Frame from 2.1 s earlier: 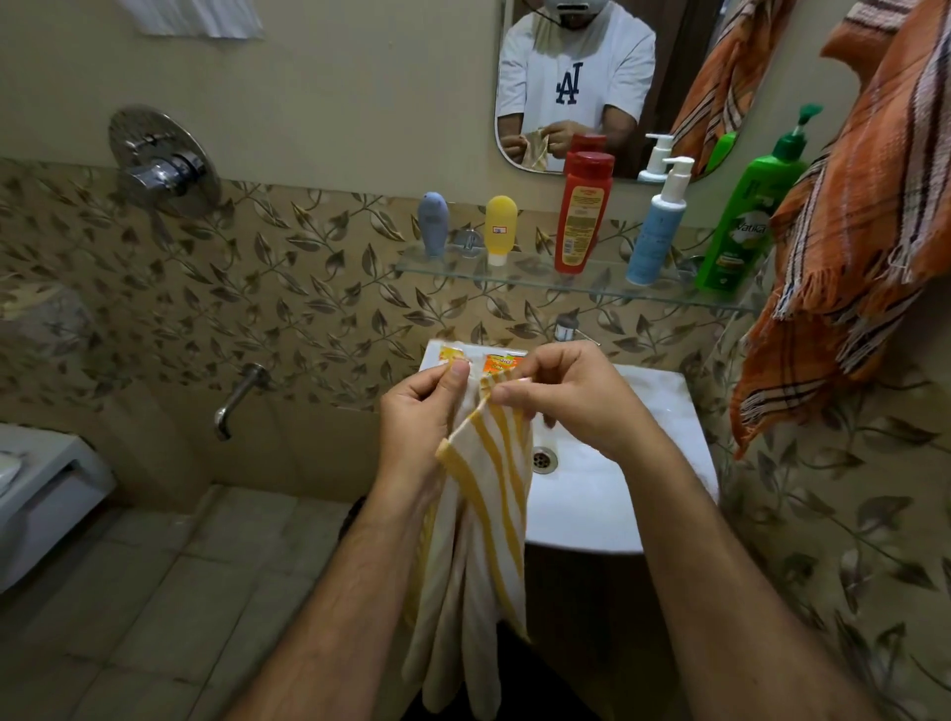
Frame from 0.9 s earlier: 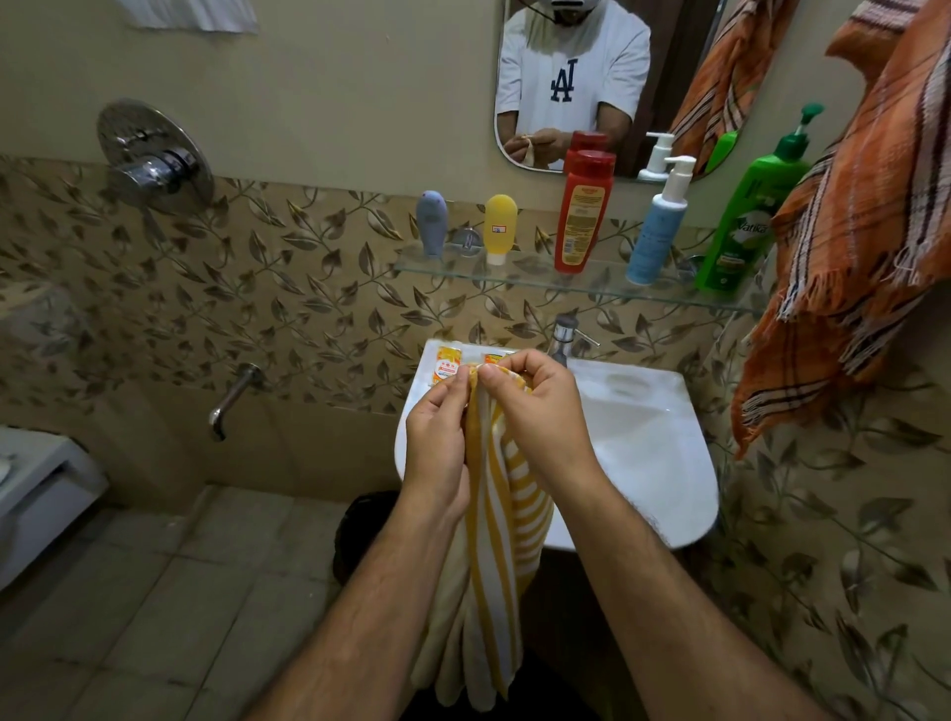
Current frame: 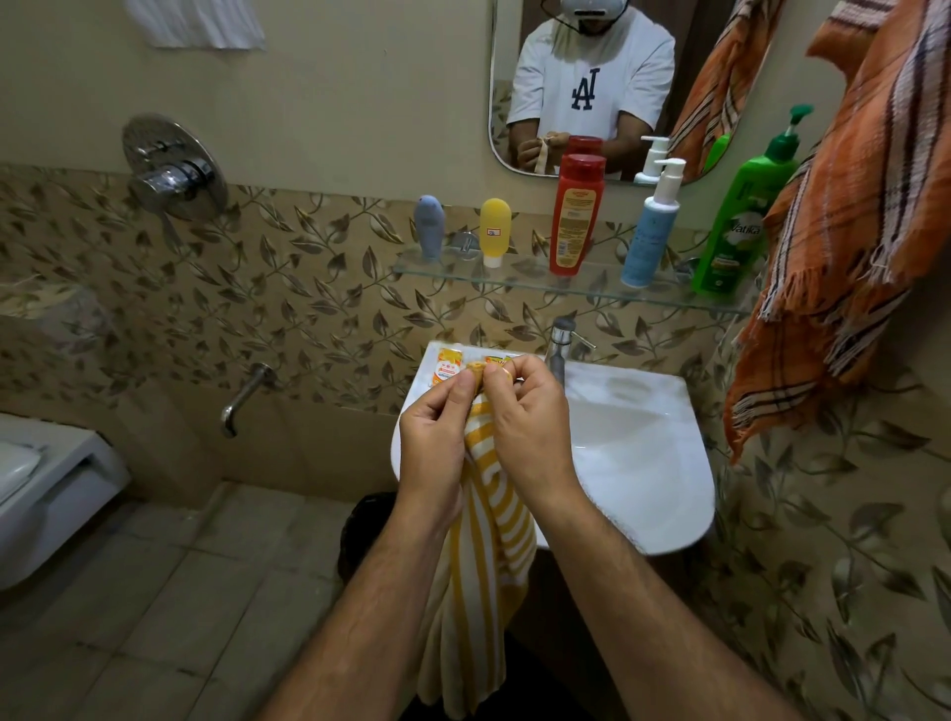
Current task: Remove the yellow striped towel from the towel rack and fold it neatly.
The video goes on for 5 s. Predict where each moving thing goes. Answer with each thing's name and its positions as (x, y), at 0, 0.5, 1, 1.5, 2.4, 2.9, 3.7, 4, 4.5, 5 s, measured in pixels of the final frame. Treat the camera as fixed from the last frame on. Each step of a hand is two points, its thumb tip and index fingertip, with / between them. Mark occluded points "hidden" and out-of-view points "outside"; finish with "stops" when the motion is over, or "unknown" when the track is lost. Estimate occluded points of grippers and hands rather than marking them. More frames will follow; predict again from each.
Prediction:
yellow and white striped towel: (478, 550) (491, 547) (429, 585) (335, 645) (320, 581) (332, 564) (314, 574) (312, 571) (327, 574) (351, 589)
left hand: (472, 374)/(494, 375) (450, 371)/(465, 386) (420, 378)/(429, 397) (349, 392)/(364, 409) (288, 344)/(301, 354) (272, 322)/(281, 336) (276, 321)/(290, 332) (267, 320)/(281, 332) (273, 325)/(291, 334) (235, 330)/(250, 344)
right hand: (492, 360)/(495, 388) (491, 452)/(517, 459) (431, 482)/(424, 480) (390, 486)/(385, 497) (391, 535)/(400, 531) (424, 498)/(430, 511) (406, 519)/(412, 513) (397, 525)/(405, 513) (422, 522)/(421, 537) (446, 522)/(439, 546)

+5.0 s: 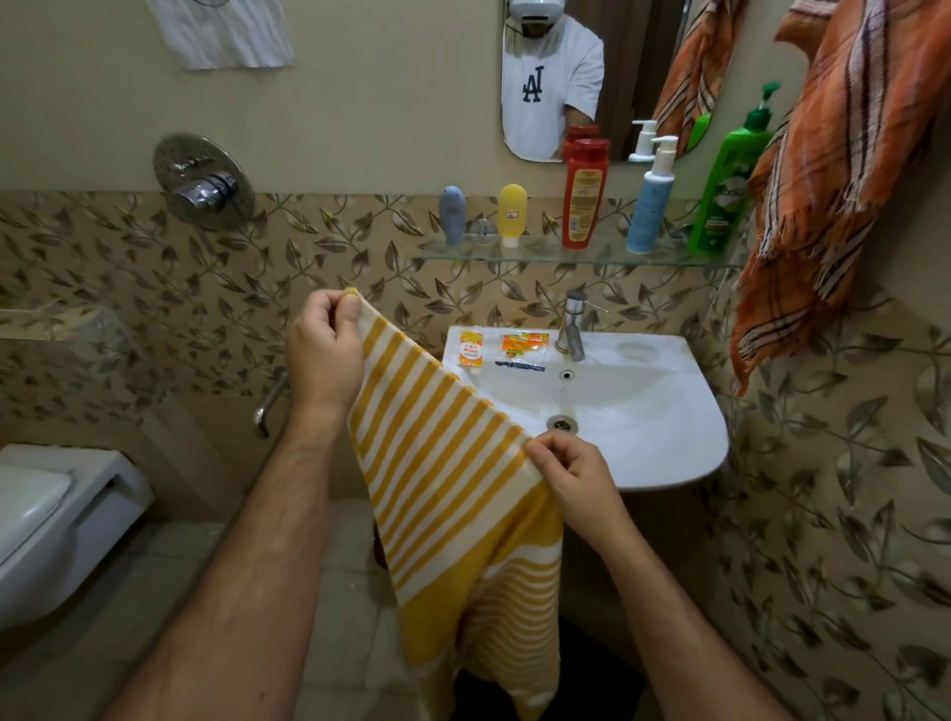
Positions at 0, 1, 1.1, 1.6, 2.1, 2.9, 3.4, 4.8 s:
yellow and white striped towel: (464, 498) (492, 541) (480, 531) (443, 500) (491, 514) (517, 552) (500, 525) (526, 551)
left hand: (348, 293)/(358, 306) (467, 363)/(467, 372) (439, 345)/(446, 353) (346, 298)/(358, 298) (306, 325)/(317, 325) (494, 363)/(496, 373) (408, 347)/(411, 351) (460, 343)/(467, 357)
right hand: (528, 443)/(524, 463) (478, 414)/(486, 412) (484, 432)/(498, 429) (485, 481)/(493, 473) (536, 434)/(539, 451) (496, 421)/(493, 416) (526, 449)/(537, 438) (545, 402)/(518, 369)

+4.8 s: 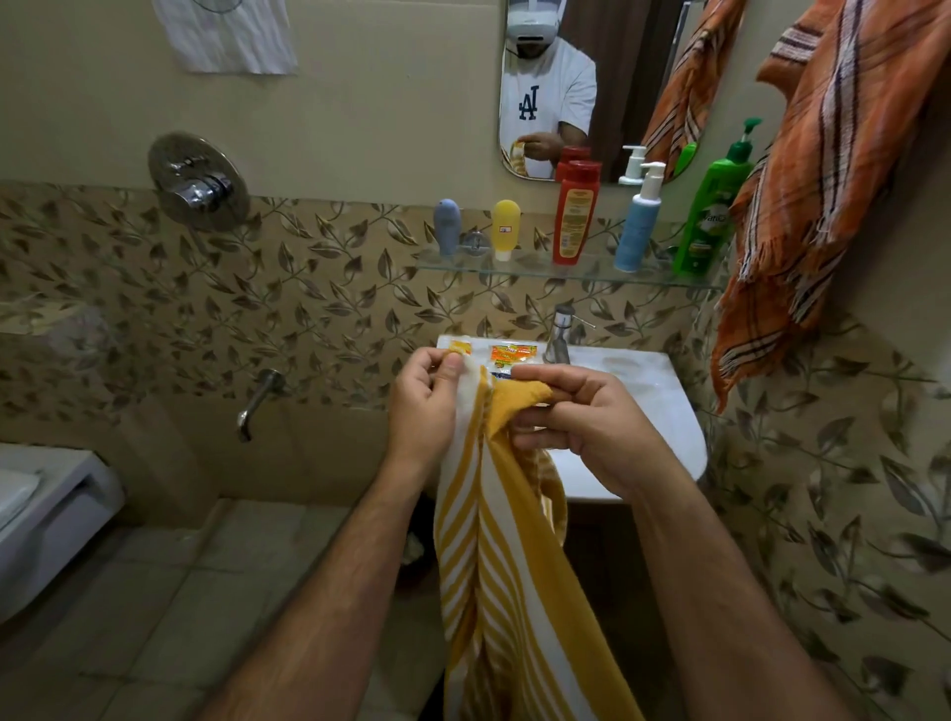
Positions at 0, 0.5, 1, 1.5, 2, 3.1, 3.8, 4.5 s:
yellow and white striped towel: (513, 557) (483, 543) (513, 547) (510, 558) (483, 475) (458, 467) (494, 447) (499, 416)
left hand: (454, 353)/(460, 366) (499, 376)/(507, 391) (492, 388)/(508, 402) (510, 389)/(516, 401) (465, 319)/(479, 336) (360, 304)/(376, 315) (339, 288)/(353, 297) (362, 203)/(376, 216)
right hand: (535, 412)/(510, 379) (502, 420)/(509, 426) (497, 405)/(516, 405) (506, 402)/(520, 399) (551, 470)/(538, 464) (586, 452)/(588, 452) (647, 304)/(645, 299) (684, 298)/(700, 291)

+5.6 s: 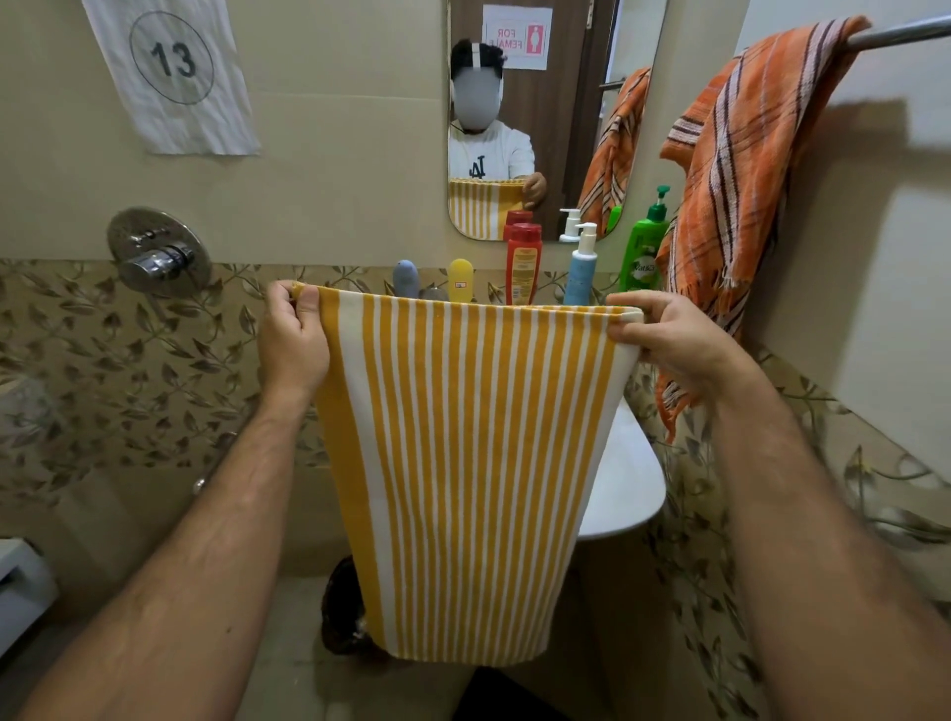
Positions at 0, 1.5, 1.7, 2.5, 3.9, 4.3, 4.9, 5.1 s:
yellow and white striped towel: (468, 468) (525, 422) (521, 426) (535, 411) (496, 422) (466, 418) (465, 451) (486, 468)
left hand: (305, 284)/(310, 294) (332, 356)/(412, 373) (409, 374)/(472, 395) (539, 299)/(505, 281) (438, 230)/(421, 236) (450, 222)/(423, 216) (410, 242)/(383, 239) (384, 260)/(374, 280)
right hand: (605, 330)/(600, 307) (508, 218)/(498, 226) (522, 204)/(518, 213) (543, 192)/(520, 223) (623, 351)/(618, 326) (597, 379)/(547, 405) (568, 417)/(585, 375) (594, 377)/(583, 350)

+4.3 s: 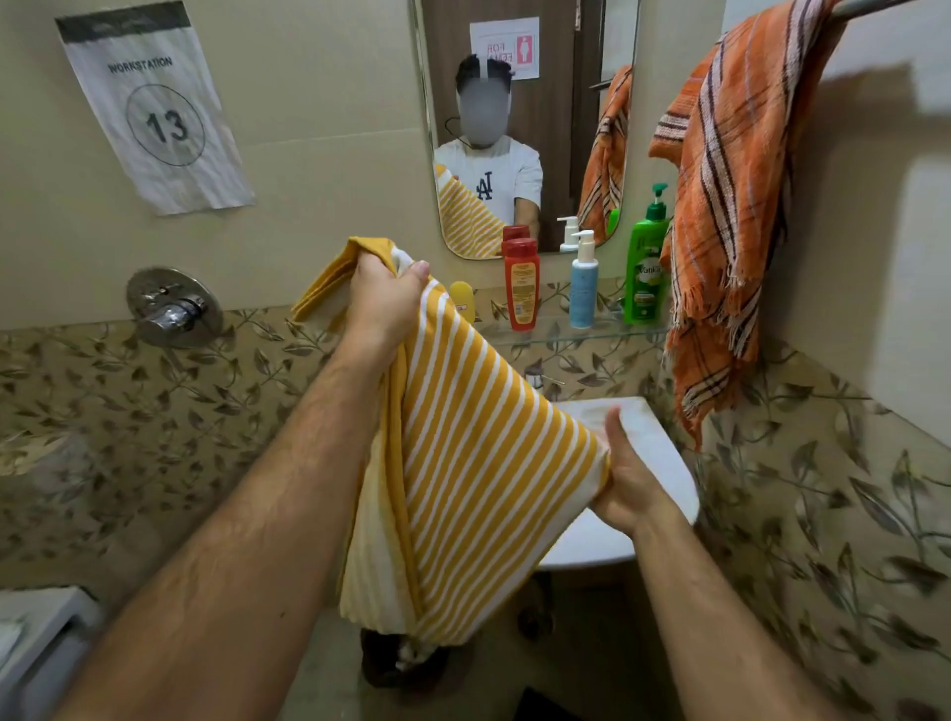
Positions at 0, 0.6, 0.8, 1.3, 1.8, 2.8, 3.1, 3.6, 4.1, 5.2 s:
yellow and white striped towel: (461, 453) (462, 489) (483, 507) (525, 453) (499, 416) (470, 474) (483, 486) (515, 480) (493, 423) (491, 432)
left hand: (423, 256)/(399, 252) (386, 280)/(362, 278) (363, 300)/(358, 319) (342, 361)/(392, 381) (453, 428)/(482, 427) (418, 313)/(424, 327) (395, 337)/(396, 350) (387, 374)/(381, 390) (380, 319)/(373, 304) (365, 332)/(358, 338)
right hand: (595, 402)/(550, 428) (566, 446)/(585, 396) (587, 403)/(570, 376) (517, 266)/(501, 237) (517, 246)/(522, 187) (599, 396)/(626, 387) (621, 377)/(645, 343) (615, 345)/(638, 297) (630, 304)/(664, 283) (591, 317)/(590, 280)

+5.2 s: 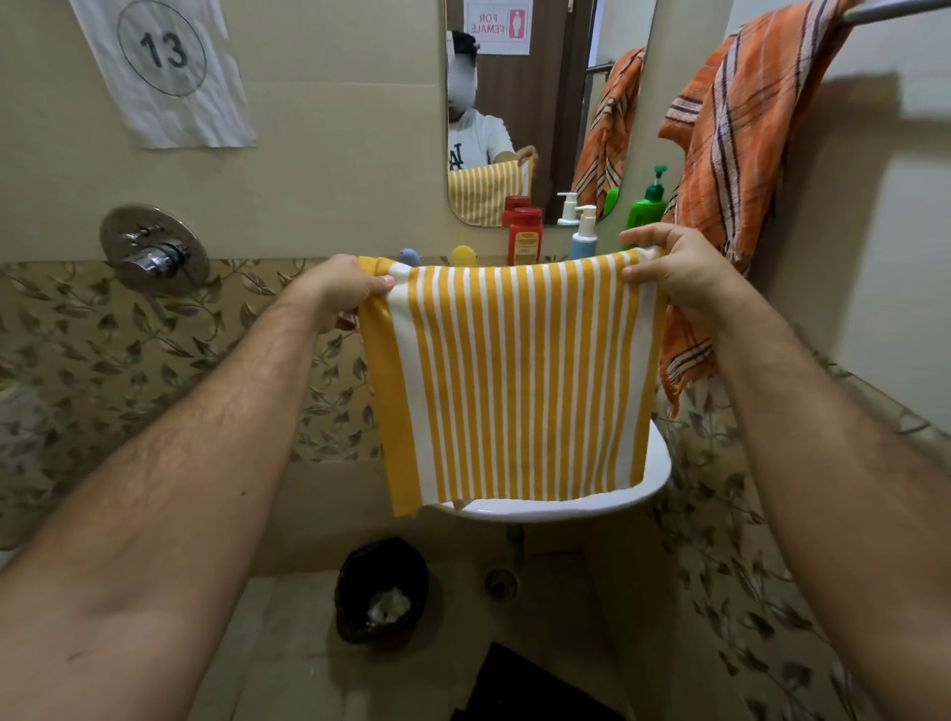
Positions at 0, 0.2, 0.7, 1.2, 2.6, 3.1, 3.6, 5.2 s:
yellow and white striped towel: (516, 379) (514, 383) (510, 368) (503, 347) (503, 338) (534, 278) (514, 329) (587, 316)
left hand: (398, 278)/(385, 285) (408, 281)/(377, 280) (409, 287)/(410, 273) (370, 254)/(374, 239) (432, 170)/(432, 171) (527, 65)/(543, 83) (451, 140)/(466, 151) (492, 273)/(490, 278)
right hand: (617, 274)/(616, 242) (625, 282)/(622, 250) (632, 264)/(622, 241) (631, 252)/(623, 233) (650, 260)/(634, 251) (629, 276)/(582, 289) (586, 334)/(553, 338) (664, 217)/(639, 222)

